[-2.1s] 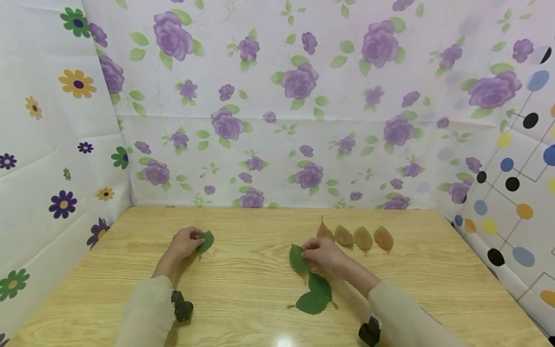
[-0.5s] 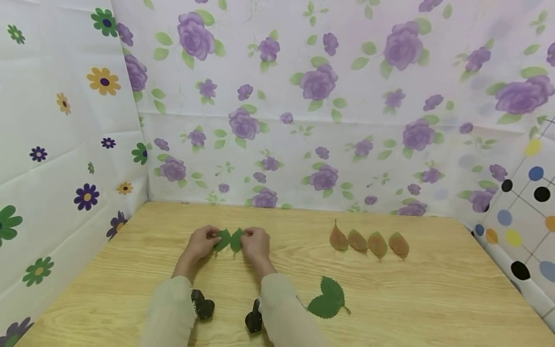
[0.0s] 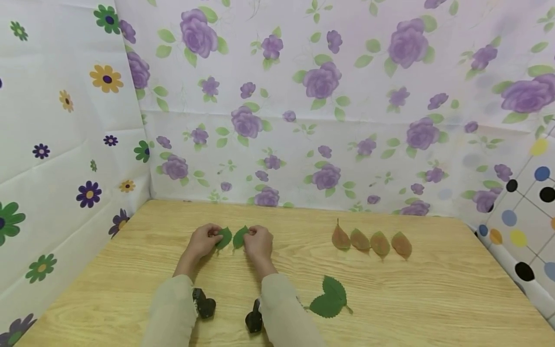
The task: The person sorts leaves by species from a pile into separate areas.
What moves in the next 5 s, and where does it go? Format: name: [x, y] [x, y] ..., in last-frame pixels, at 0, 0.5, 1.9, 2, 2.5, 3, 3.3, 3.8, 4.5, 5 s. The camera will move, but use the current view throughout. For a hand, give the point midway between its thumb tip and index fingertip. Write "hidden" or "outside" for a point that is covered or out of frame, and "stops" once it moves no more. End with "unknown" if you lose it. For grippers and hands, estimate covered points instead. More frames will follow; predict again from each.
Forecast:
left hand: [220, 233] [220, 232] [220, 231] [220, 231] [220, 231] [217, 228] [219, 227] [291, 262] [330, 304] [325, 302]
right hand: [245, 230] [246, 231] [307, 268] [317, 273] [331, 287] stops

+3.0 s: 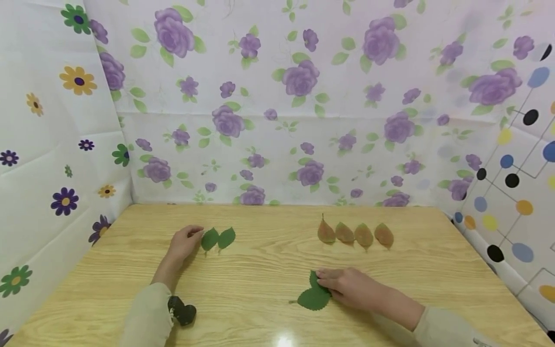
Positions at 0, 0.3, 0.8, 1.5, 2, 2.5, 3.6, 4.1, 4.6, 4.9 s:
green leaf: [313, 299] [313, 299] [313, 299] [319, 300] [316, 297] [308, 293] [264, 237] [250, 234] [245, 238] [241, 238]
left hand: [203, 229] [205, 228] [277, 258] [316, 296] [312, 295] [304, 288] [256, 235] [243, 232] [238, 235] [234, 235]

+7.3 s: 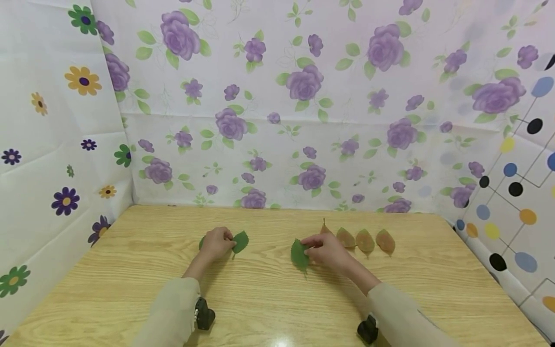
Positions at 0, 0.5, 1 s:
green leaf: [299, 255] [279, 243] [263, 241]
right hand: [299, 245] [281, 233] [265, 233]

